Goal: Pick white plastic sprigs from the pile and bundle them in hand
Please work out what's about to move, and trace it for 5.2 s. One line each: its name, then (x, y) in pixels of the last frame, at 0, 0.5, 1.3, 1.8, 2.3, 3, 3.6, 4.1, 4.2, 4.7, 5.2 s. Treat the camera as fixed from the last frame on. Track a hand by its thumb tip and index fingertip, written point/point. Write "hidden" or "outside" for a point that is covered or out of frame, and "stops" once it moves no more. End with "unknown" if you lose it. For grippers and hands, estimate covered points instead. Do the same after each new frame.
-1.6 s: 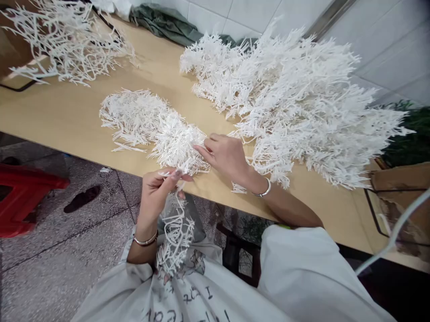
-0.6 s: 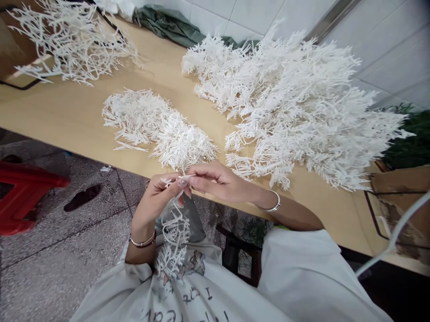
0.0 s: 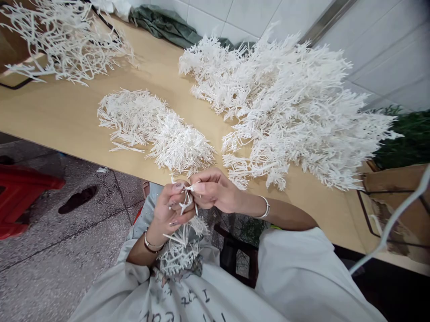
white plastic sprig bunch: (180, 233) (171, 225) (169, 226) (147, 248) (156, 239) (154, 228) (170, 198) (164, 187) (163, 185) (163, 191) (164, 193)
left hand: (183, 187)/(173, 198) (144, 160)/(149, 187) (137, 166)/(142, 191) unknown
right hand: (193, 187)/(208, 198) (195, 154)/(210, 168) (183, 187)/(187, 189) (174, 271)/(163, 240) (179, 241)/(181, 219) (202, 197)/(184, 194) (184, 181)/(192, 192) (178, 195)/(183, 173) (176, 208)/(182, 175) (178, 193)/(184, 181) (185, 184)/(203, 194)

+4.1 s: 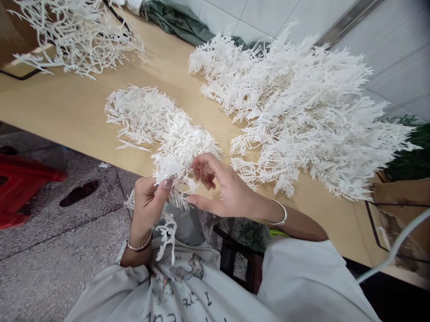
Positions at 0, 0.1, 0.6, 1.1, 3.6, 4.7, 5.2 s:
white plastic sprig bunch: (171, 189) (170, 187) (171, 193) (172, 196) (172, 198) (154, 193) (165, 193)
right hand: (188, 200)/(193, 176) (185, 213)/(191, 178) (187, 197)/(192, 184) (195, 188)/(213, 199) (191, 192)/(205, 203) (205, 165)/(219, 183) (201, 161)/(201, 149)

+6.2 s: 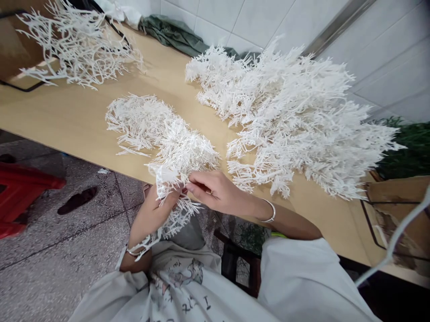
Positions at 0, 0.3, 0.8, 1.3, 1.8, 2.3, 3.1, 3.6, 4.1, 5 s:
white plastic sprig bunch: (169, 199) (167, 199) (177, 216) (163, 197) (174, 199) (174, 205) (173, 206) (177, 213) (166, 200) (175, 204)
left hand: (177, 190)/(176, 183) (184, 190)/(181, 195) (175, 183)/(169, 204) (173, 173)/(169, 188) (180, 177)/(182, 181) (194, 194)/(181, 204) (191, 194)/(185, 200) (192, 200)/(184, 206) (177, 176)/(178, 189) (181, 182)/(185, 176)
right hand: (187, 188)/(197, 195) (185, 194)/(193, 202) (200, 203)/(216, 211) (201, 150)/(214, 162) (184, 190)/(192, 183) (191, 192)/(199, 204) (189, 190)/(204, 204) (195, 202)/(211, 211) (206, 155)/(224, 165) (184, 199)/(192, 191)

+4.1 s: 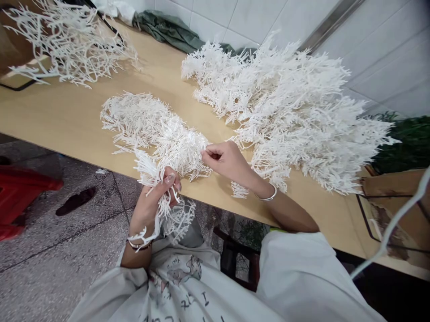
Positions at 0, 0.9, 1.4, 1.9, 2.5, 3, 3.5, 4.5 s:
white plastic sprig bunch: (163, 199) (172, 203) (174, 204) (175, 205) (172, 206) (170, 214) (172, 209) (175, 199)
left hand: (174, 174)/(174, 187) (178, 181)/(182, 175) (164, 173)/(181, 175) (179, 179)/(177, 195) (185, 184)/(176, 199) (176, 188)/(172, 196) unknown
right hand: (202, 153)/(221, 163) (181, 197)/(189, 189) (185, 187)/(193, 188) (186, 182)/(192, 186) (184, 193)/(196, 196) (185, 203)/(199, 211) (202, 203)/(219, 209) (182, 187)/(192, 182)

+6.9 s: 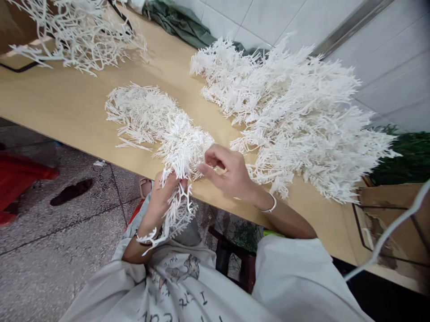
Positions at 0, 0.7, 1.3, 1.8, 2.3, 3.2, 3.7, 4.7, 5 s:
white plastic sprig bunch: (175, 197) (176, 202) (173, 203) (178, 209) (177, 209) (178, 235) (177, 217) (172, 233) (162, 228)
left hand: (182, 170)/(178, 176) (186, 174)/(181, 190) (187, 192)/(182, 204) (196, 196)/(199, 198) (197, 194)/(193, 202) (197, 191)/(181, 214) (198, 199)/(189, 208) (189, 218)/(188, 220) (175, 198)/(172, 213)
right hand: (196, 167)/(209, 167) (192, 186)/(200, 195) (199, 178)/(197, 178) (201, 178)/(213, 190) (194, 188)/(201, 198) (206, 197)/(222, 217) (203, 197)/(225, 205) (198, 225)/(216, 227) (200, 191)/(209, 201)

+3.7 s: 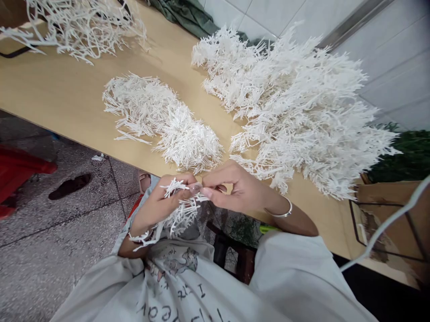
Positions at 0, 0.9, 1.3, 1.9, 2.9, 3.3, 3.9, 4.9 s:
white plastic sprig bunch: (177, 211) (172, 227) (162, 221) (172, 204) (153, 217) (167, 203) (177, 200) (178, 197)
left hand: (199, 193)/(189, 202) (189, 212)/(188, 214) (176, 191)/(172, 206) (190, 178)/(186, 186) (155, 171)/(149, 202) (159, 159)/(171, 175) (189, 166)/(183, 171) (185, 163)/(183, 164)
right hand: (203, 191)/(226, 199) (200, 218)/(217, 221) (201, 184)/(210, 195) (190, 186)/(199, 186) (236, 147)/(243, 169) (208, 143)/(209, 135) (188, 178)/(196, 171) (209, 144)/(215, 148)

